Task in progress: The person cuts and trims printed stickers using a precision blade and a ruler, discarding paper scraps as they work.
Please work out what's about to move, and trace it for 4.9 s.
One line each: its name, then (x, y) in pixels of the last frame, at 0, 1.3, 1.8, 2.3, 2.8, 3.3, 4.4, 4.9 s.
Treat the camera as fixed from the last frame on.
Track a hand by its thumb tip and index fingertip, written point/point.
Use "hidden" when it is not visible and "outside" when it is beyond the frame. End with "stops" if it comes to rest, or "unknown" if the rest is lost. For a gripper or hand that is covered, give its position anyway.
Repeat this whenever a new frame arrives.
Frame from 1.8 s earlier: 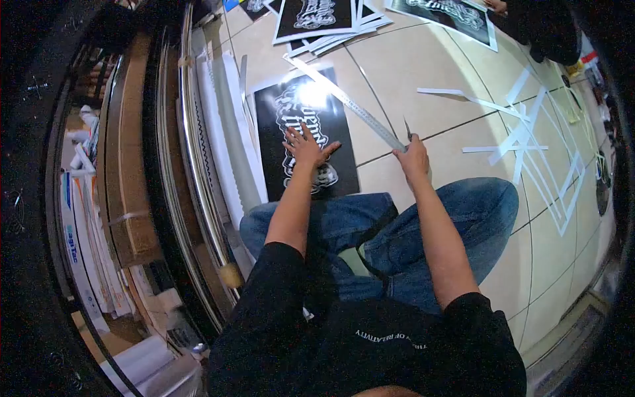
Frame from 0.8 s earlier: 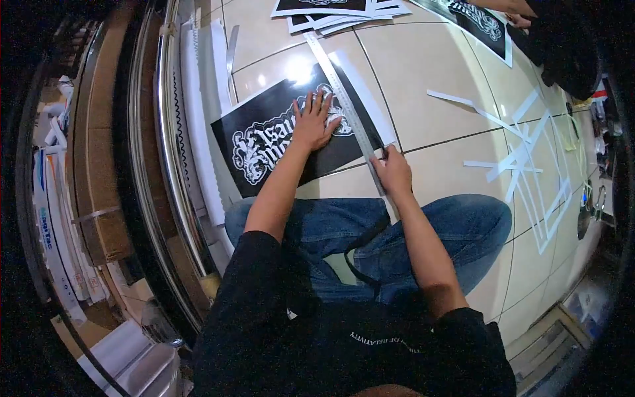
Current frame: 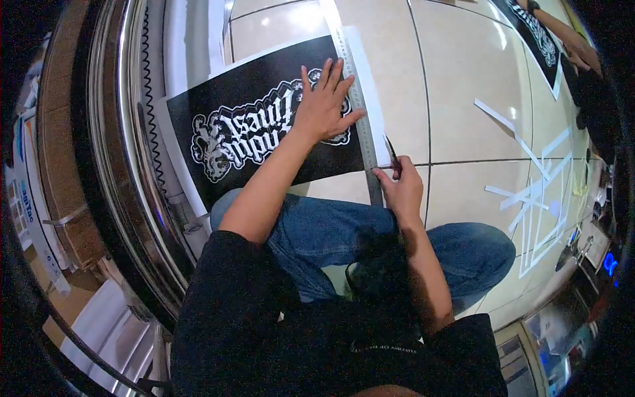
long steel ruler: (357, 97) (350, 107) (350, 107) (350, 108) (348, 96) (348, 88) (357, 71) (346, 75)
left hand: (363, 110)/(353, 74) (345, 97)/(333, 59) stops

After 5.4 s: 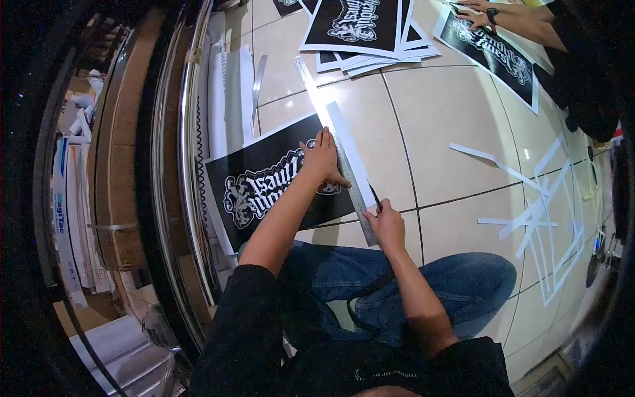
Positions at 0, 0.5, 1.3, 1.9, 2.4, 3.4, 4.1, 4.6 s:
black utility knife: (376, 199) (361, 152) (327, 116) (330, 123) (339, 148) (373, 228) (382, 151) (325, 112)
left hand: (346, 191)/(326, 133) (346, 194)/(326, 135) (341, 188)/(332, 139) (343, 191)/(330, 138) (332, 161)/(328, 132) (346, 190)/(326, 130) unknown
right hand: (366, 213)/(380, 211) (366, 174)/(364, 150) (323, 129)/(329, 111) (326, 132)/(332, 116) (342, 161)/(342, 140) (376, 248)/(376, 224) (376, 172)/(386, 149) (324, 128)/(329, 107)

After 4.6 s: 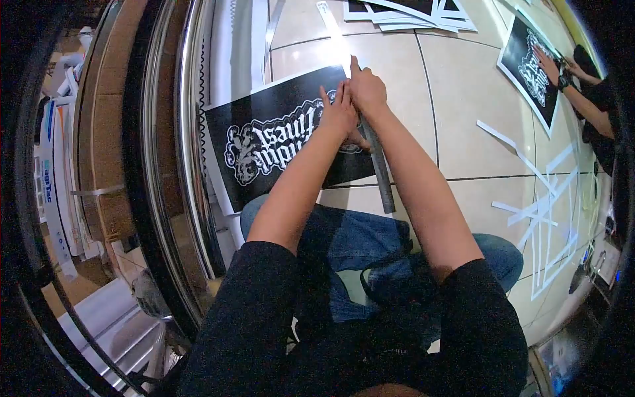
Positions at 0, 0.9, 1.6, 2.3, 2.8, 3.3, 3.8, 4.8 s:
black utility knife: (352, 63) (377, 134) (393, 191) (426, 128) (517, 170) (431, 142) (417, 144) (417, 150)
white paper strip: (377, 112) (377, 112) (377, 112) (385, 107) (502, 134) (519, 160) stops
left hand: (362, 153)/(353, 92) (365, 150)/(351, 87) (369, 154)/(351, 85) (368, 154)/(350, 86) (368, 153)/(351, 86) (410, 155)/(405, 136) (415, 149)/(421, 145) (415, 147)/(420, 144)
right hand: (350, 80)/(357, 58) (382, 156)/(381, 129) (397, 214)/(397, 184) (400, 148)/(430, 125) (500, 170)/(517, 164) (439, 151)/(423, 149) (422, 159)/(410, 152) (421, 159)/(410, 153)

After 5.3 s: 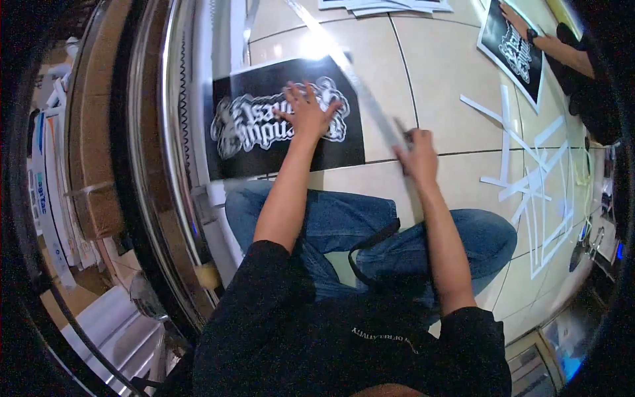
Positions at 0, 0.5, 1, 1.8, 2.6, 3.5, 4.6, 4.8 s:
black printed sticker sheet: (281, 119) (292, 102) (299, 104) (291, 108) stops
long steel ruler: (355, 81) (369, 76) (371, 81) (344, 105) (333, 93) (352, 110) (353, 111) (350, 104)
black utility knife: (403, 132) (429, 150) (409, 152) (396, 158) (385, 148) (393, 143) stops
left hand: (341, 103)/(302, 81) (348, 139)/(305, 99) (329, 172)/(314, 109) (329, 170)/(305, 112) (332, 92)/(310, 65) (339, 95)/(319, 63) stops
right hand: (397, 148)/(409, 135) (424, 158)/(432, 151) (402, 162)/(409, 158) (391, 167)/(399, 167) (376, 158)/(390, 163) (381, 155)/(395, 160) stops

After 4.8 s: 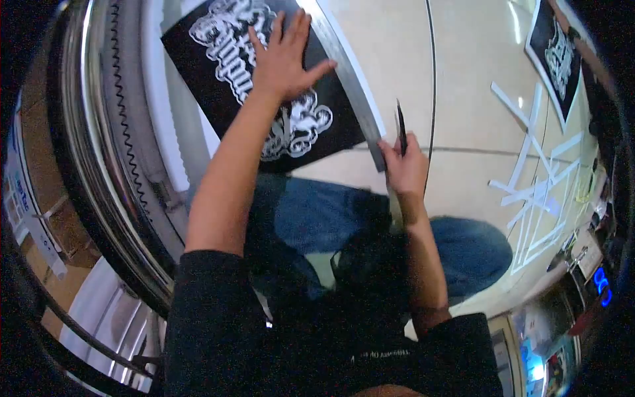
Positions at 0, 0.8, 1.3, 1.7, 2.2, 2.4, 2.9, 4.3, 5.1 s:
long steel ruler: (345, 69) (336, 48) (339, 59) (339, 59) (338, 50) (334, 45) stops
black utility knife: (402, 129) (401, 129) (401, 130) (401, 129) (399, 127) (399, 129) (397, 128) (319, 11) (345, 57)
left hand: (333, 63)/(307, 14) (334, 64)/(305, 13) (333, 64)/(306, 14) (333, 65)/(307, 13) (334, 66)/(305, 12) (342, 89)/(303, 15) (348, 101)/(307, 14) (327, 79)/(310, 14) (336, 87)/(306, 13)
right hand: (382, 142)/(398, 150) (381, 142)/(397, 152) (381, 143)/(398, 151) (381, 142)/(398, 151) (382, 142)/(398, 149) (381, 143)/(397, 149) (383, 145)/(396, 146) (324, 29)/(324, 4) (350, 84)/(349, 51)

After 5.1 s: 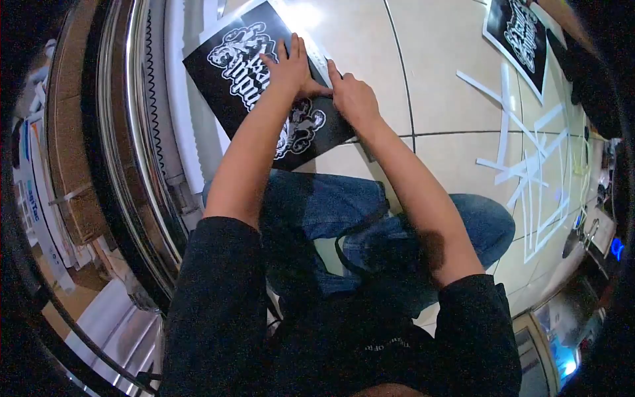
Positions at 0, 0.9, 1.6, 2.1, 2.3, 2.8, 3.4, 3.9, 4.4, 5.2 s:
black printed sticker sheet: (268, 87) (268, 87) (268, 87) (285, 108) (289, 116) (281, 115) stops
long steel ruler: (319, 67) (319, 67) (319, 67) (331, 86) (337, 87) (331, 71) (328, 67) (328, 65) (323, 57) (323, 58)
black utility knife: (329, 67) (373, 142) (405, 84) (429, 120) (415, 109) (383, 83) (376, 76) stops
white paper strip: hidden (342, 81) (347, 69) (361, 97) (352, 107) (356, 96) stops
left hand: (326, 94)/(297, 39) (333, 96)/(300, 37) (334, 99)/(297, 39) (353, 141)/(318, 71) (357, 157)/(328, 85) (328, 83)/(310, 34) (330, 84)/(304, 30) stops
right hand: (336, 88)/(332, 63) (381, 165)/(377, 137) (380, 106)/(409, 80) (405, 143)/(433, 117) (387, 131)/(420, 101) (366, 104)/(389, 77) (361, 99)/(380, 71) (350, 103)/(380, 68) stops

